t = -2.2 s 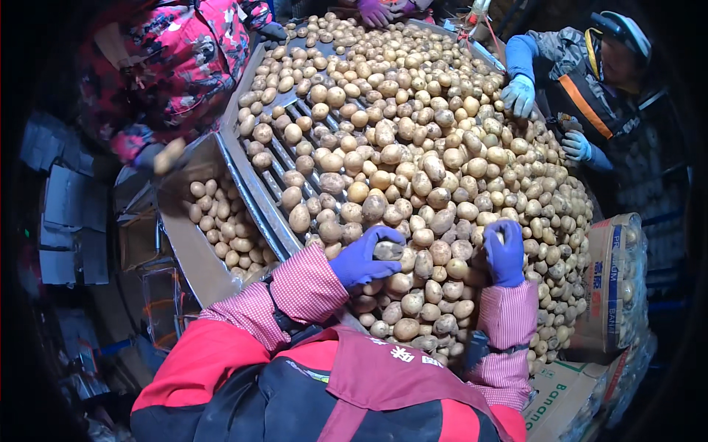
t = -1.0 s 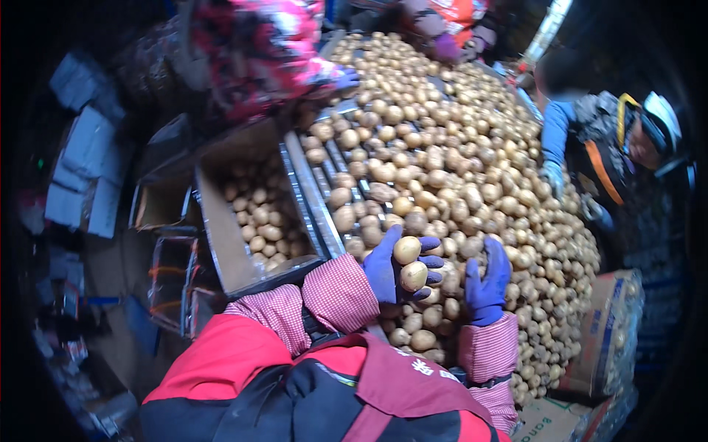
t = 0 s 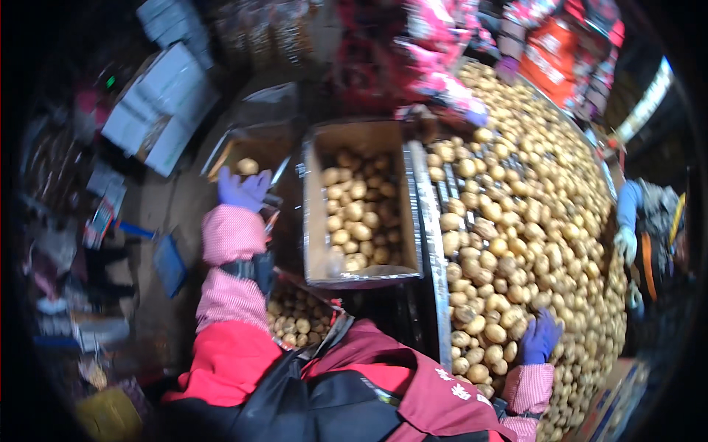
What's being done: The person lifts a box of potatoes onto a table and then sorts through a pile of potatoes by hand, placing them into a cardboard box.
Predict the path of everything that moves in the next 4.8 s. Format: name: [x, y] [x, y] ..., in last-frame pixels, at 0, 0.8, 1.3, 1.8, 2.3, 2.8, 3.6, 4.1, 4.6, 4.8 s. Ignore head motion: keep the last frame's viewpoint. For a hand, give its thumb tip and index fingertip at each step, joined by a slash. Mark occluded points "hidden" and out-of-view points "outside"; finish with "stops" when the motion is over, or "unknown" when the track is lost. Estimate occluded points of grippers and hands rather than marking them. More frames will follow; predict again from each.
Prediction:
pale oblong potato: hidden hidden hidden hidden hidden hidden hidden hidden [500, 253] [492, 309]
dirt-spotted potato: hidden hidden hidden hidden hidden hidden hidden hidden [517, 236] [514, 289]
left hand: [229, 166]/[249, 167] [470, 225]/[480, 200] [534, 239]/[532, 213] [492, 300]/[504, 286] [475, 227]/[485, 206] [513, 208]/[515, 206] [524, 222]/[524, 221] [534, 245]/[528, 230] [512, 217]/[527, 227] [517, 271]/[524, 289]
right hand: [533, 324]/[541, 314] [500, 380]/[525, 364] [491, 384]/[517, 366] [490, 384]/[516, 365] [491, 381]/[517, 363] [490, 381]/[516, 363] [489, 379]/[516, 363] [489, 376]/[515, 360] [494, 373]/[519, 359] [501, 369]/[525, 357]

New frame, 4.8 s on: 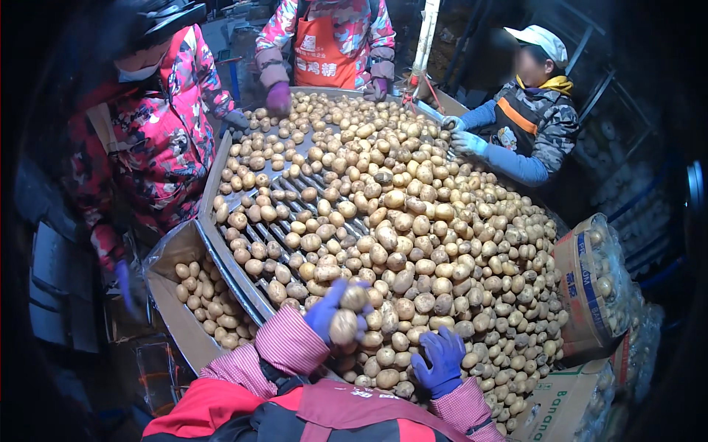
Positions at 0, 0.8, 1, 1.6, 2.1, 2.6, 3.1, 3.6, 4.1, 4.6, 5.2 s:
pale oblong potato: [344, 326] [353, 341] [355, 335] [397, 314] [352, 362] [339, 364] [248, 359] [226, 360] [218, 343] [227, 346] [317, 352]
dirt-spotted potato: [353, 297] [375, 323] [365, 312] [363, 309] [371, 334] [367, 337] [239, 330] [231, 335] hidden hidden hidden
left hand: [340, 282]/[367, 288] [372, 340]/[366, 302] [374, 346]/[369, 297] [350, 304]/[371, 297] [363, 332]/[380, 336] [356, 339]/[374, 324] [224, 326]/[239, 318] [203, 334]/[213, 329] [212, 346]/[213, 330] [206, 337]/[221, 329] [307, 347]/[320, 339]
right hand: [409, 360]/[423, 336] [391, 320]/[392, 301] [355, 354]/[371, 312] [413, 311]/[400, 299] [367, 340]/[369, 312] [389, 317]/[385, 300] [439, 318]/[445, 297] [441, 312]/[444, 294] [440, 311]/[444, 292] [443, 312]/[447, 293] [311, 366]/[305, 331]

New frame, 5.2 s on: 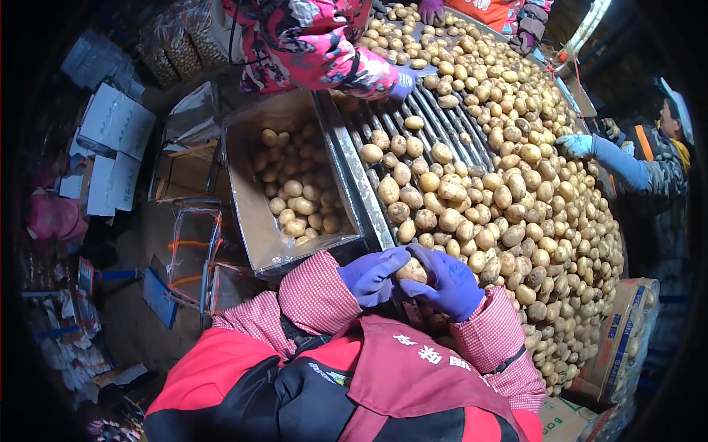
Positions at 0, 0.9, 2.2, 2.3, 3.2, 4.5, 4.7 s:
brownish potato: hidden hidden hidden hidden hidden [405, 151] [409, 167]
left hand: [402, 263]/[411, 258] [417, 294]/[437, 263] [471, 188]/[460, 159] [469, 202]/[462, 172] [356, 171]/[355, 146] [398, 136]/[402, 155] [407, 155]/[416, 179]
right hand: [404, 287]/[411, 245] [509, 302]/[520, 289] [493, 318]/[512, 300] [492, 318]/[512, 300] [496, 316]/[514, 299] stops

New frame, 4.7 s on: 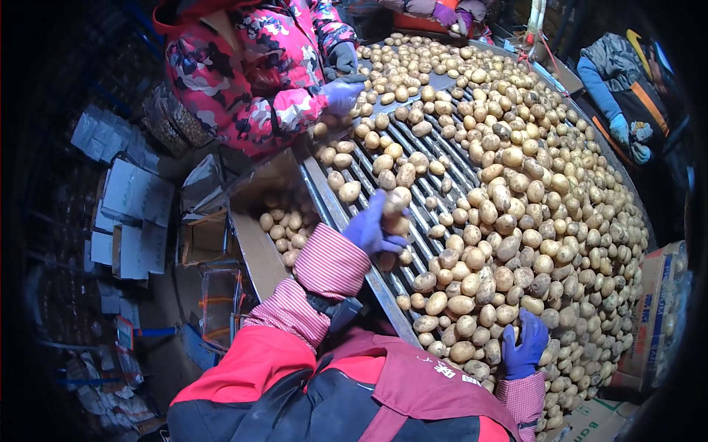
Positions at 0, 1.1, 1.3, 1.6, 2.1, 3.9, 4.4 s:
pale yellow potato: [350, 192] [363, 209] [390, 216] [448, 269] hidden hidden hidden
left hand: [385, 196]/[404, 214] [358, 198]/[370, 197] [381, 212]/[390, 208] [449, 269]/[454, 254] [433, 248]/[426, 219] [432, 272]/[438, 226] [469, 254]/[477, 219]
right hand: [510, 330]/[524, 312] [511, 328]/[525, 310] [511, 330]/[526, 312] [453, 302]/[476, 282] [483, 292]/[484, 282] [513, 303]/[532, 282] [478, 334]/[515, 292]

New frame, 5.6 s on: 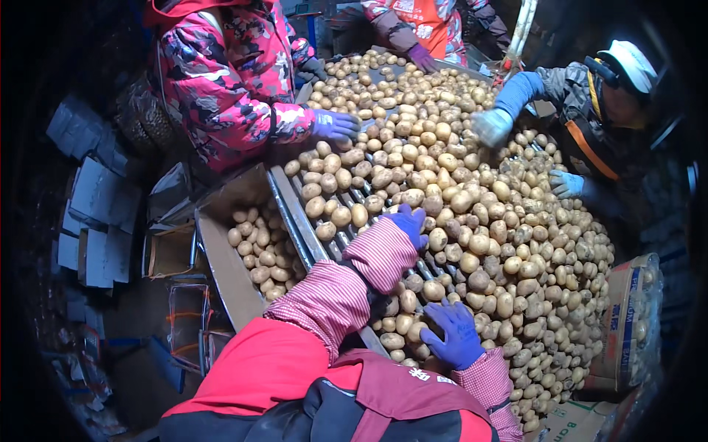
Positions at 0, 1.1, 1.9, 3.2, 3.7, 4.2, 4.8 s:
dark muddy potato: hidden [406, 255] [427, 293] hidden hidden hidden hidden
oval potato with a dark spot: hidden hidden [413, 310] [408, 324] [382, 283] [392, 297] [398, 314]
round yellow potato: hidden hidden hidden hidden hidden [470, 222] [406, 271]
left hand: [423, 243]/[419, 214] [375, 261]/[391, 258] [408, 285]/[427, 314] [413, 344]/[428, 324] [373, 259]/[418, 272] [402, 288]/[413, 273] [390, 263]/[419, 273]
right hand: [420, 337]/[429, 310] [398, 274]/[412, 239] [412, 301]/[423, 288] [416, 282]/[422, 264] [446, 231]/[442, 218] [462, 220]/[474, 212] [401, 258]/[397, 231]

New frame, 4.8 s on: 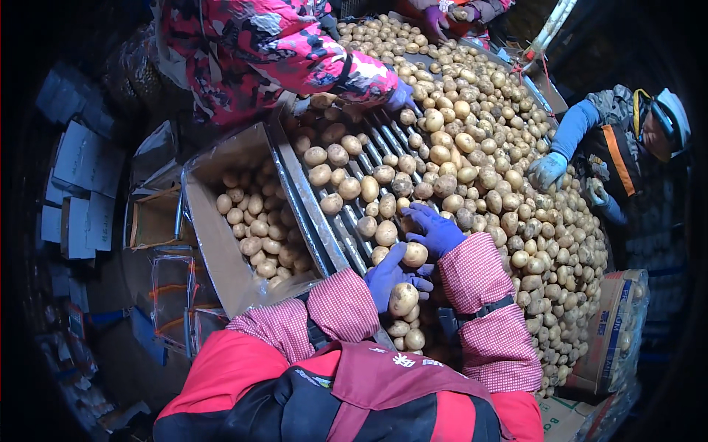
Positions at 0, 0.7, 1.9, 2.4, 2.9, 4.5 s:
round yellow potato: [414, 254] [415, 272] hidden hidden hidden hidden
left hand: [398, 244]/[426, 256] [373, 235]/[412, 245] [397, 304]/[403, 265] [390, 300]/[395, 258] [401, 267]/[407, 232] [421, 307]/[430, 290]
right hand: [407, 238]/[405, 208] [466, 271]/[466, 251] [479, 372]/[501, 355] [460, 377]/[496, 355] [461, 379]/[495, 358] [453, 284]/[461, 263]

